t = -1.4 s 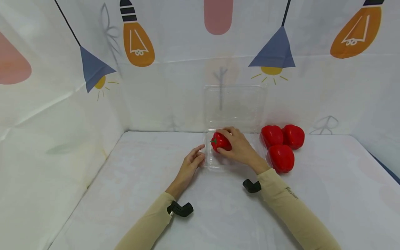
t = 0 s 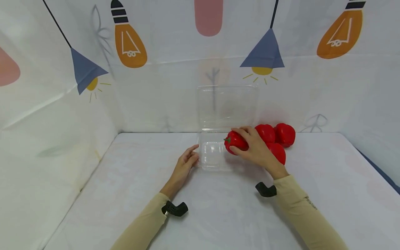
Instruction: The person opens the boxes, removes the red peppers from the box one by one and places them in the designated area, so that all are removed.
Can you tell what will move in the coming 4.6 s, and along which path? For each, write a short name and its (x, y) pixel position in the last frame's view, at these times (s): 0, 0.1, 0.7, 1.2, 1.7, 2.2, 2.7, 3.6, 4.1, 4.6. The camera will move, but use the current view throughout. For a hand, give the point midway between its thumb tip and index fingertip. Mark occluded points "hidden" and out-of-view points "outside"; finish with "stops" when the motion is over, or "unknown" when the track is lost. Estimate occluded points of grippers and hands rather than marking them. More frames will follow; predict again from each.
red bell pepper: (236, 142) (238, 142) (247, 140) (265, 137) (278, 138) (290, 139) (292, 142) (300, 148) (300, 150) (298, 154)
clear plastic clamshell box: (226, 131) (226, 131) (226, 131) (226, 131) (226, 131) (226, 131) (225, 131) (227, 171) stops
right hand: (234, 141) (235, 140) (247, 137) (270, 131) (284, 131) (296, 131) (300, 133) (307, 139) (306, 141) (304, 144)

